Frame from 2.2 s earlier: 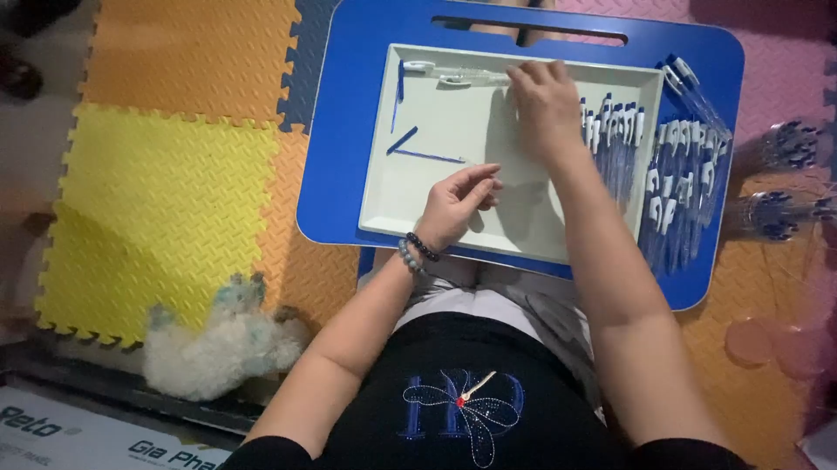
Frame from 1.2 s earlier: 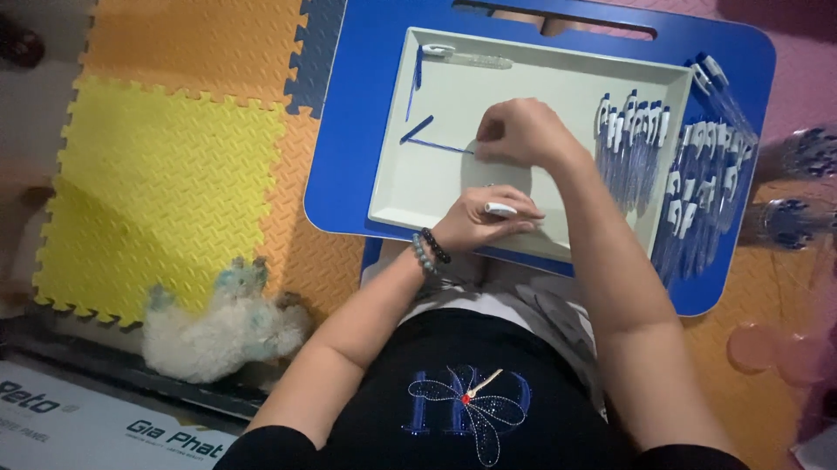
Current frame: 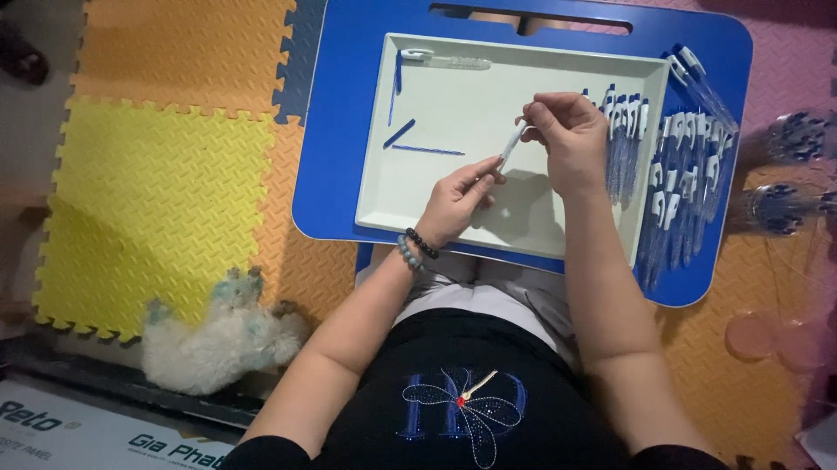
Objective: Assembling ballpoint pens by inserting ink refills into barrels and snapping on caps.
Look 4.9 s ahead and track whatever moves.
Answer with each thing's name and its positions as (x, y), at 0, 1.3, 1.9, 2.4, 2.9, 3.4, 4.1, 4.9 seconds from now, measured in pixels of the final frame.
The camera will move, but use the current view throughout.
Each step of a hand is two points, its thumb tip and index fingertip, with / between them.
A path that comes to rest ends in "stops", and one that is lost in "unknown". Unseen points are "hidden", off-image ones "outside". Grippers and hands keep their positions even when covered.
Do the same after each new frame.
clear pen barrel with white clip: (504, 158) (502, 159) (505, 156) (505, 158) (489, 152) (486, 152) (482, 149) (471, 137)
thin blue ink refill: (428, 150) (494, 95) (554, 67) (512, 140) (489, 141) (484, 147) hidden hidden
short blue pen plunger cap: (399, 133) (399, 133) (399, 133) (399, 133) (399, 133) (399, 133) (399, 133) (488, 124)
left hand: (489, 179)/(498, 157) (489, 179)/(500, 159) (489, 181)/(501, 160) (488, 178)/(499, 160) (478, 173)/(490, 153) (477, 173)/(488, 152) (474, 174)/(485, 152) (467, 164)/(468, 138)
right hand: (538, 105)/(537, 98) (508, 111)/(510, 85) (537, 94)/(588, 24) (535, 97)/(532, 103) (533, 37)/(507, 49) (510, 91)/(502, 107) (435, 64)/(433, 50) (498, 126)/(500, 127)

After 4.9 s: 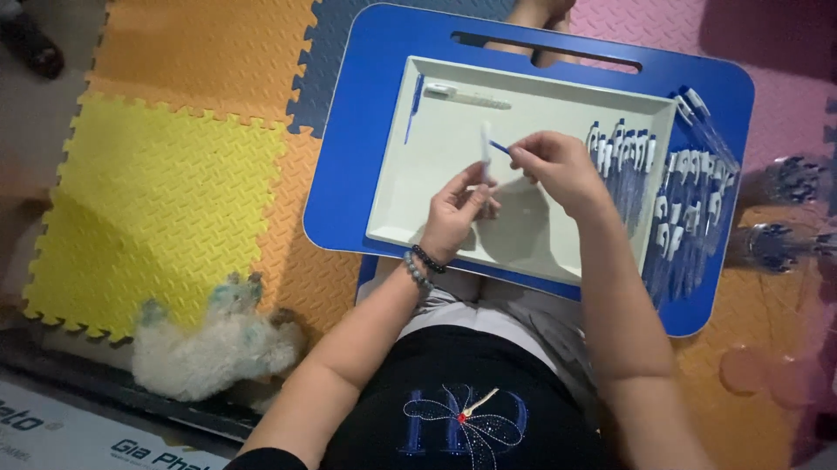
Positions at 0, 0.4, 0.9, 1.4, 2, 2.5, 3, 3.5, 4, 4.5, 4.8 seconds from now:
clear pen barrel with white clip: (487, 161) (489, 168) (513, 185) (519, 186) stops
short blue pen plunger cap: (506, 150) (514, 182) (560, 128) (561, 132) (555, 137) stops
left hand: (482, 186)/(483, 162) (488, 190)/(489, 167) (504, 204)/(510, 183) (506, 207)/(514, 186) stops
right hand: (513, 152)/(514, 152) (518, 184)/(522, 175) (577, 118)/(583, 101) (571, 121)/(575, 107) (563, 130)/(566, 110) (561, 134)/(563, 114) (559, 131)/(563, 116) (552, 132)/(563, 119) (553, 131)/(554, 118) (556, 132)/(560, 118) (557, 131)/(562, 120)

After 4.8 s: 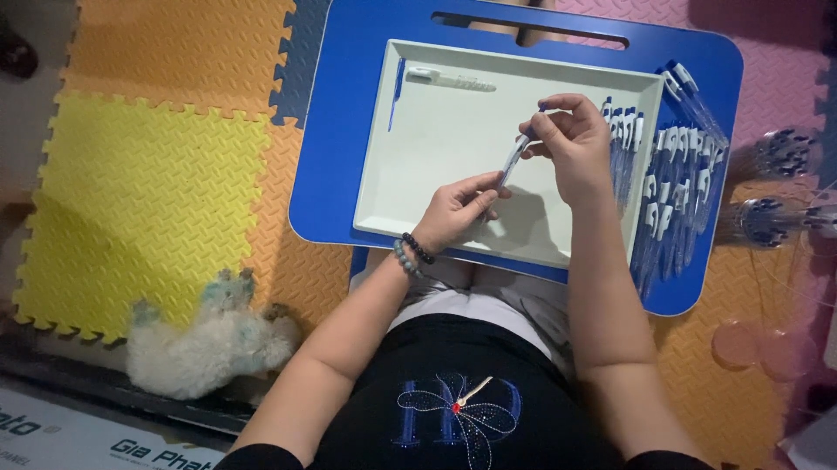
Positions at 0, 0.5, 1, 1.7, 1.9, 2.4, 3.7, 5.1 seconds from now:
right hand: (539, 114)/(544, 103) (537, 117)/(537, 102) (540, 116)/(544, 104) (548, 115)/(551, 99) (550, 118)/(554, 103) (545, 120)/(558, 99) (548, 117)/(566, 104) (535, 124)/(539, 127)

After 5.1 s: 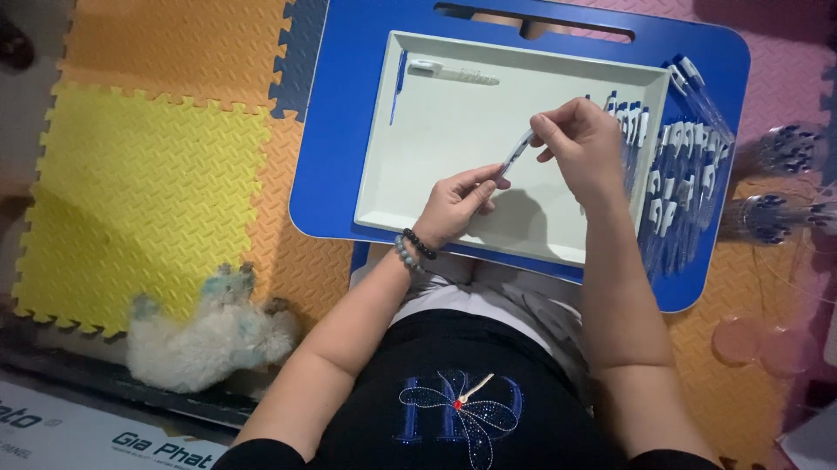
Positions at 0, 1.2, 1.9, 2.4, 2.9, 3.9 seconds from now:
clear pen barrel with white clip: (455, 73) (455, 73) (455, 73) (455, 73) (455, 73) (447, 149)
left hand: (492, 184)/(499, 165) (493, 186)/(501, 165) (490, 183)/(499, 166) (491, 183)/(500, 163) (497, 191)/(506, 172) (449, 156)/(461, 162)
right hand: (537, 119)/(541, 122) (538, 127)/(539, 135) (539, 122)/(535, 126) (533, 127)/(532, 121) (604, 101)/(614, 81) (482, 134)/(488, 129)

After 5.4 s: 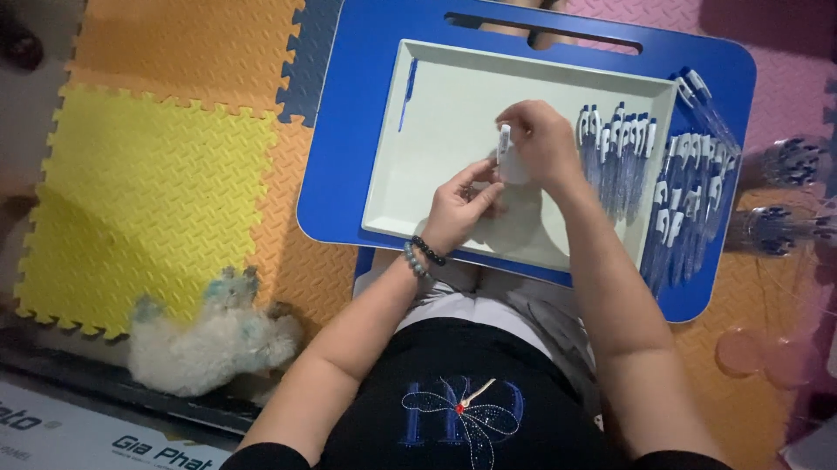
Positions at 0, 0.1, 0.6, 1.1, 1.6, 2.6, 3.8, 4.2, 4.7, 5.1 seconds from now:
thin blue ink refill: (404, 103) (404, 103) (404, 103) (404, 103) (404, 103) (510, 144) (577, 100) (572, 99) (577, 131) (564, 177)
short blue pen plunger cap: (411, 80) (411, 80) (411, 80) (411, 80) (417, 71) hidden (542, 145) stops
left hand: (499, 187)/(497, 160) (497, 184)/(499, 164) (500, 190)/(506, 172) (500, 188)/(505, 169) (477, 182)/(487, 161) (477, 176)/(482, 156) (491, 191)/(501, 165) (492, 191)/(503, 166) (485, 184)/(496, 165) (487, 184)/(497, 162)
right hand: (514, 127)/(504, 118) (525, 122)/(527, 111) (538, 115)/(541, 114) (529, 121)/(528, 128) (426, 98)/(401, 81) (522, 152)/(524, 141) (589, 86)/(615, 55) (574, 87)/(600, 55) (579, 128)/(598, 119) (571, 185)/(570, 175)

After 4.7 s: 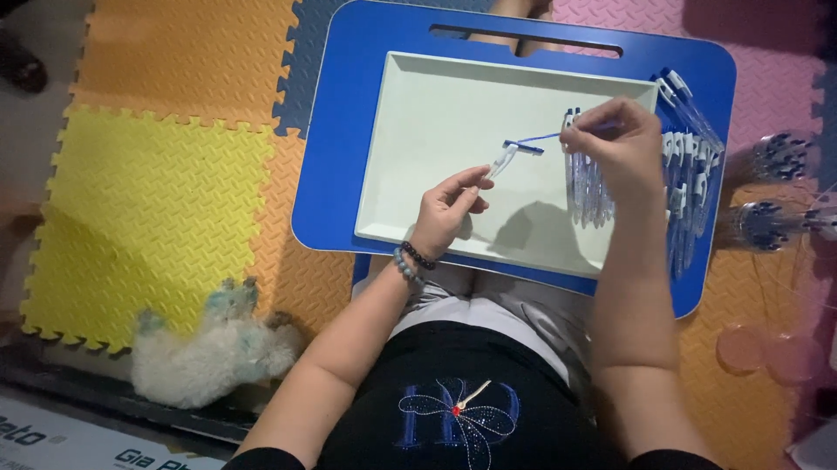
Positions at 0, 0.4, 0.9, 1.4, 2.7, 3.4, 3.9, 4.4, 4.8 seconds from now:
clear pen barrel with white clip: (492, 174) (489, 175) (494, 176) (496, 175) (491, 172) (494, 175) (492, 172) (475, 165) (473, 162)
thin blue ink refill: (560, 133) (550, 179) (574, 97) (549, 106) (502, 156) (501, 159) hidden hidden hidden
short blue pen plunger cap: (526, 148) (526, 148) (526, 148) (526, 148) (526, 148) (526, 148) (526, 148) (526, 148) (505, 162)
left hand: (474, 188)/(484, 168) (475, 188)/(485, 166) (480, 193)/(488, 170) (481, 194)/(490, 169) (473, 186)/(485, 165) (483, 188)/(490, 166) (484, 188)/(491, 165) (467, 180)/(474, 156) (467, 178)/(470, 154)
right hand: (563, 130)/(582, 121) (558, 187)/(558, 176) (561, 107)/(583, 84) (535, 126)/(583, 63) (527, 128)/(520, 130) (524, 126)/(521, 125) (514, 136)/(513, 131) (537, 131)/(533, 123) (513, 165)/(511, 161)

